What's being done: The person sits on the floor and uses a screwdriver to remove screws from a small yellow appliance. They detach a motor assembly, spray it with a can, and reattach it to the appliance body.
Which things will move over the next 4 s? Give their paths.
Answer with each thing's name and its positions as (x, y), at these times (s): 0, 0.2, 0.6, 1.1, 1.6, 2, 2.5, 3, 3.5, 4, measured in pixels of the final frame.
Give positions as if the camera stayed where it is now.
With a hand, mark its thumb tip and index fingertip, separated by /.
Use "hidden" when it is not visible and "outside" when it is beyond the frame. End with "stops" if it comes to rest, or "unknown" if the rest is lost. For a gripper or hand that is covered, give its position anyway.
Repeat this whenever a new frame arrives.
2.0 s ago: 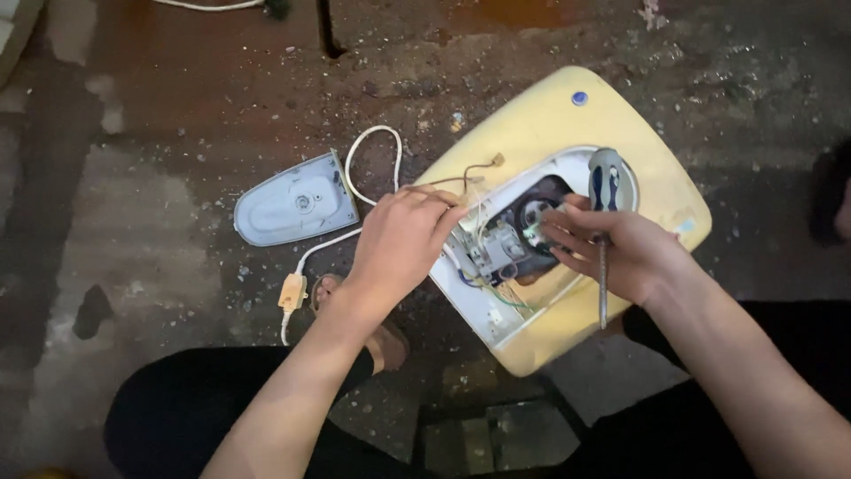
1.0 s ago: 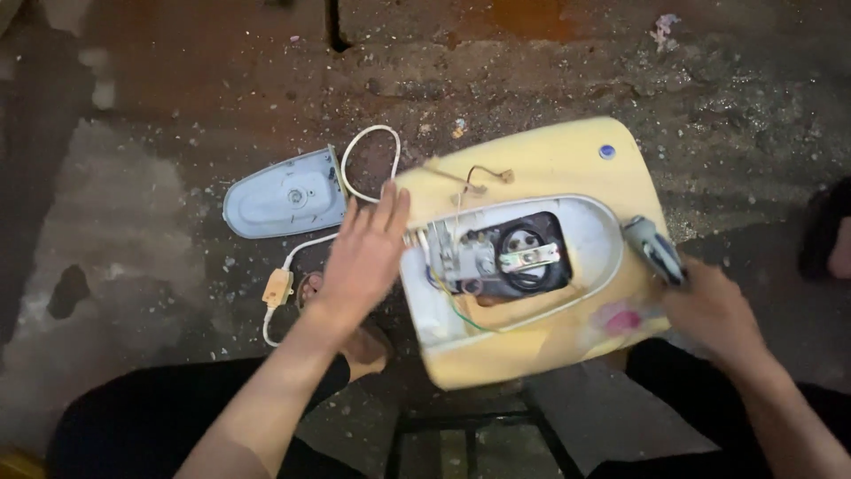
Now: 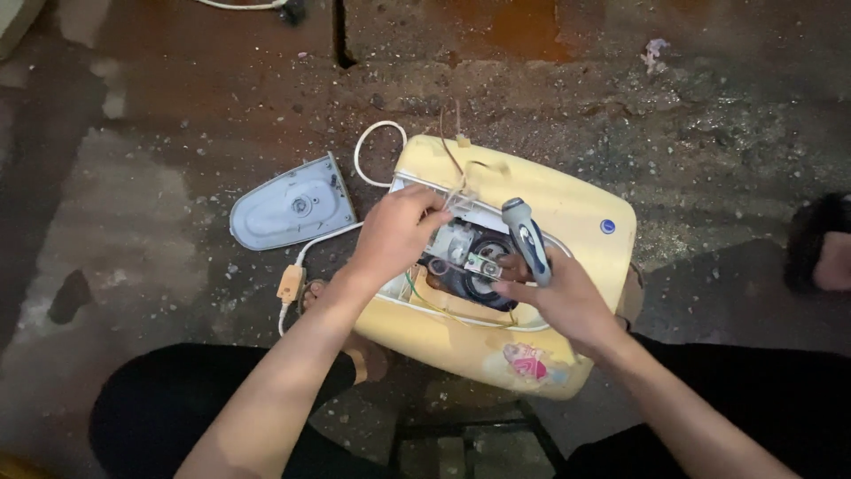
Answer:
gray and blue screwdriver: (533, 255) (539, 247) (551, 242) (565, 248) (561, 262) (549, 251) (551, 241) (554, 241) (659, 206) (632, 192)
small gray thermostat module: (453, 245) (471, 249) (492, 254) (500, 258) (484, 280) (467, 271) (479, 265) (455, 267) (563, 201) (572, 200)
bunch of short wires with connectors: (463, 170) (467, 173) (468, 185) (373, 126) (263, 174) (328, 204) stops
left hand: (448, 218)/(444, 215) (460, 218)/(456, 217) (475, 240)/(474, 240) (347, 140)/(360, 149) (218, 197)/(236, 192) (279, 196)/(268, 182) (485, 289)/(495, 240) (469, 292)/(474, 220) (398, 316)/(421, 282) (436, 371)/(435, 313)
right hand: (502, 290)/(518, 276) (482, 273)/(513, 264) (498, 278)/(531, 266) (513, 282)/(543, 266) (519, 295)/(541, 287) (511, 287)/(523, 273) (511, 249)/(527, 253) (515, 265)/(537, 263) (616, 206)/(619, 211) (592, 186)/(608, 191)

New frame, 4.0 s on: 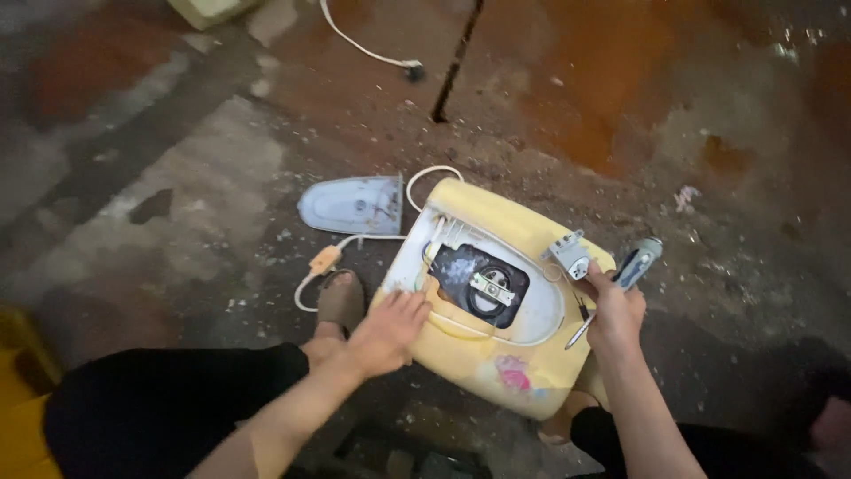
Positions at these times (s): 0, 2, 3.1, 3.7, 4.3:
yellow appliance body: (495, 295) (476, 281) (476, 281) (486, 304) (483, 310)
gray and blue screwdriver: (625, 279) hidden hidden (635, 298) (613, 253)
small gray thermostat module: (569, 255) hidden hidden (592, 282) (563, 255)
blue-gray plastic cover: (352, 205) (311, 200) (232, 239) stops
left hand: (407, 360)/(428, 308) (299, 225)/(300, 232) (284, 229)/(285, 227) (418, 280)/(410, 262) (449, 405)/(430, 370)

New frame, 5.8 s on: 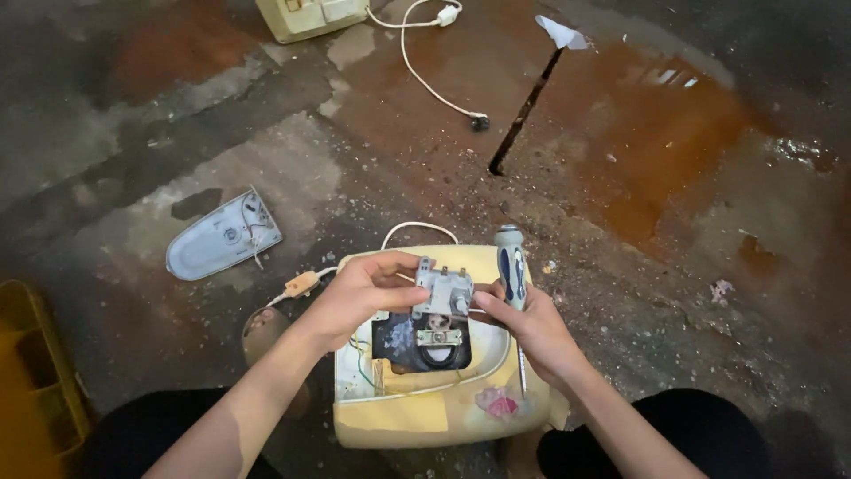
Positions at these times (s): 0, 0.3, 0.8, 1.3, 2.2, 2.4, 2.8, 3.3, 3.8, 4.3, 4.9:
gray and blue screwdriver: (513, 285) (520, 283) (536, 278) (537, 281) (552, 276) (554, 275) (515, 255) (535, 281) (506, 317) (500, 326) (509, 319)
small gray thermostat module: (444, 290) (434, 285) (419, 270) (341, 239) (224, 264) (227, 250) (215, 258) stops
left hand: (423, 301)/(425, 274) (415, 298)/(415, 272) (395, 276)/(398, 257) (318, 250)/(314, 242) (222, 267)/(225, 266) (216, 245)/(218, 255) (199, 171)/(185, 176) (406, 369)/(407, 343) (434, 366)/(426, 347) (438, 363)/(426, 350) (457, 358)/(463, 350)
right hand: (480, 301)/(498, 305) (481, 305)/(503, 301) (490, 297)/(516, 292) (489, 291)/(508, 290) unknown

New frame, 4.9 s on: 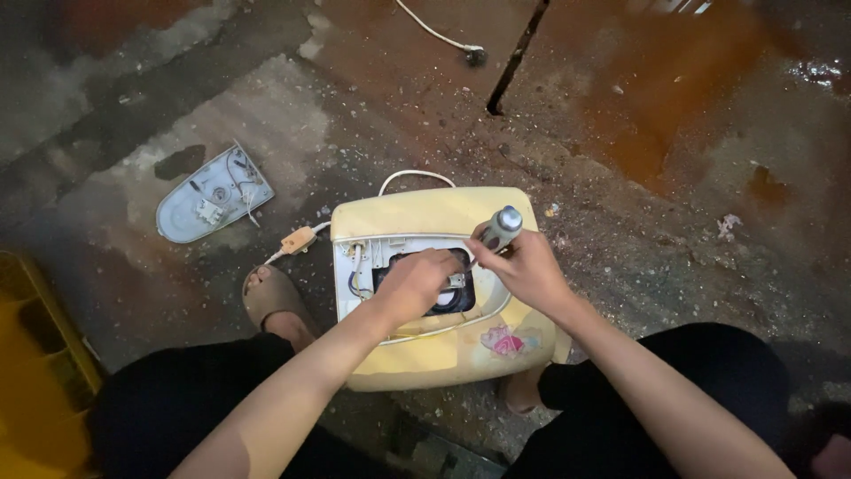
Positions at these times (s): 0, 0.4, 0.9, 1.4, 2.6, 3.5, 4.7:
gray and blue screwdriver: (497, 233) (507, 227) (501, 228) (476, 232) (474, 239) (476, 261) (488, 255)
left hand: (449, 279)/(455, 272) (456, 277)/(465, 274) (448, 265)/(452, 250) (464, 271)/(460, 278) (458, 276)/(458, 278) (467, 297)/(469, 289) (460, 288)/(466, 288)
right hand: (471, 246)/(474, 241) (481, 236)/(484, 236) (471, 240)/(472, 243) (453, 250)/(464, 253) (459, 260)/(465, 226) (458, 284)/(471, 251) (458, 265)/(490, 254)

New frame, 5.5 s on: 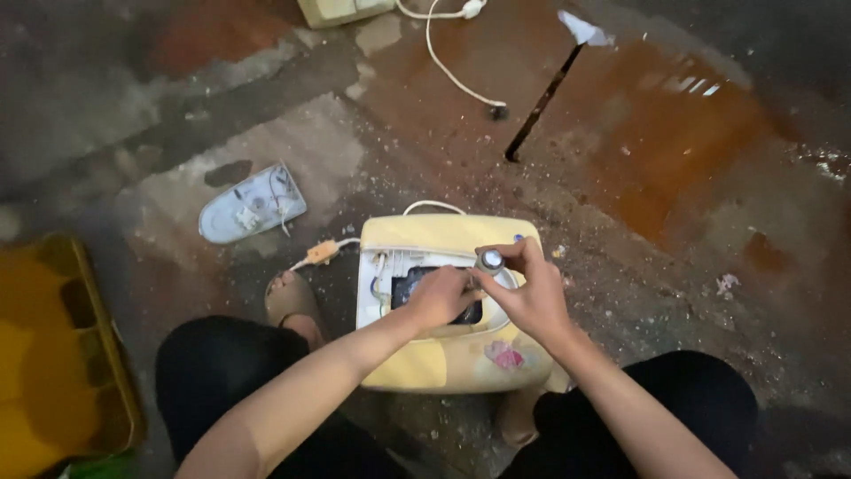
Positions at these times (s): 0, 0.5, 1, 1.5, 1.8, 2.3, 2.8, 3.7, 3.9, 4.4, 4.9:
left hand: (478, 295)/(468, 300) (472, 289)/(461, 300) (474, 292)/(475, 279) (485, 276)/(485, 254) (490, 291)/(490, 253) (498, 285)/(497, 257) (496, 289)/(490, 252) (491, 287)/(484, 267) (490, 288)/(473, 269) (494, 274)/(468, 262) (497, 291)/(485, 266)
right hand: (476, 278)/(500, 258) (468, 283)/(493, 264) (466, 272)/(499, 254) (482, 271)/(496, 232) (484, 264)/(503, 242) (475, 268)/(494, 240) (477, 282)/(483, 244) (481, 269)/(482, 241) (484, 274)/(476, 240) (479, 275)/(483, 234) (486, 276)/(480, 248)

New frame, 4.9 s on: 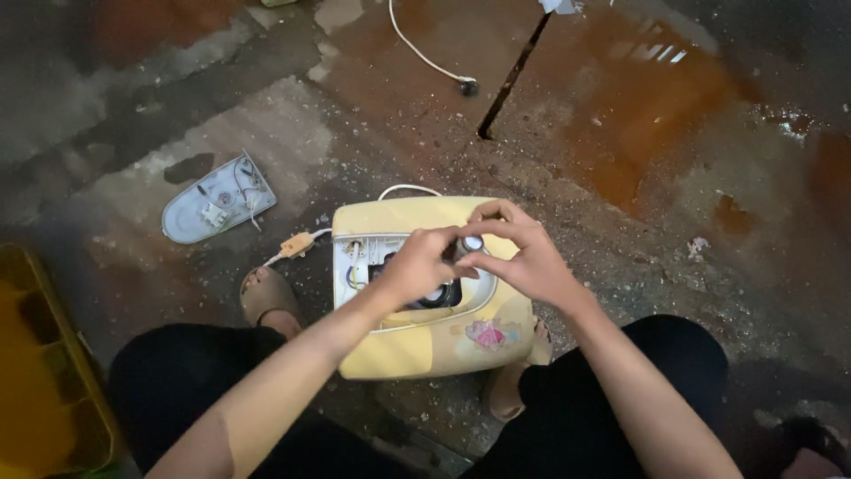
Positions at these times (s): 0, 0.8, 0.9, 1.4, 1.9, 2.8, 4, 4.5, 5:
gray and blue screwdriver: (469, 246) (459, 237) (455, 236) (470, 235) (471, 240) (474, 242) (474, 244) (481, 250) (475, 242)
left hand: (477, 276)/(464, 251) (479, 263)/(451, 238) (476, 268)/(452, 241) (469, 260)/(457, 241) (472, 266)/(459, 253) (472, 264)/(468, 243) (472, 264)/(469, 244) (476, 264)/(473, 247) (472, 266)/(472, 238)
right hand: (464, 261)/(457, 233) (458, 253)/(447, 221) (463, 251)/(447, 219) (451, 245)/(465, 217) (453, 245)/(455, 221) (459, 255)/(474, 230) (455, 251)/(461, 225) (462, 252)/(465, 231) (466, 251)/(463, 222)

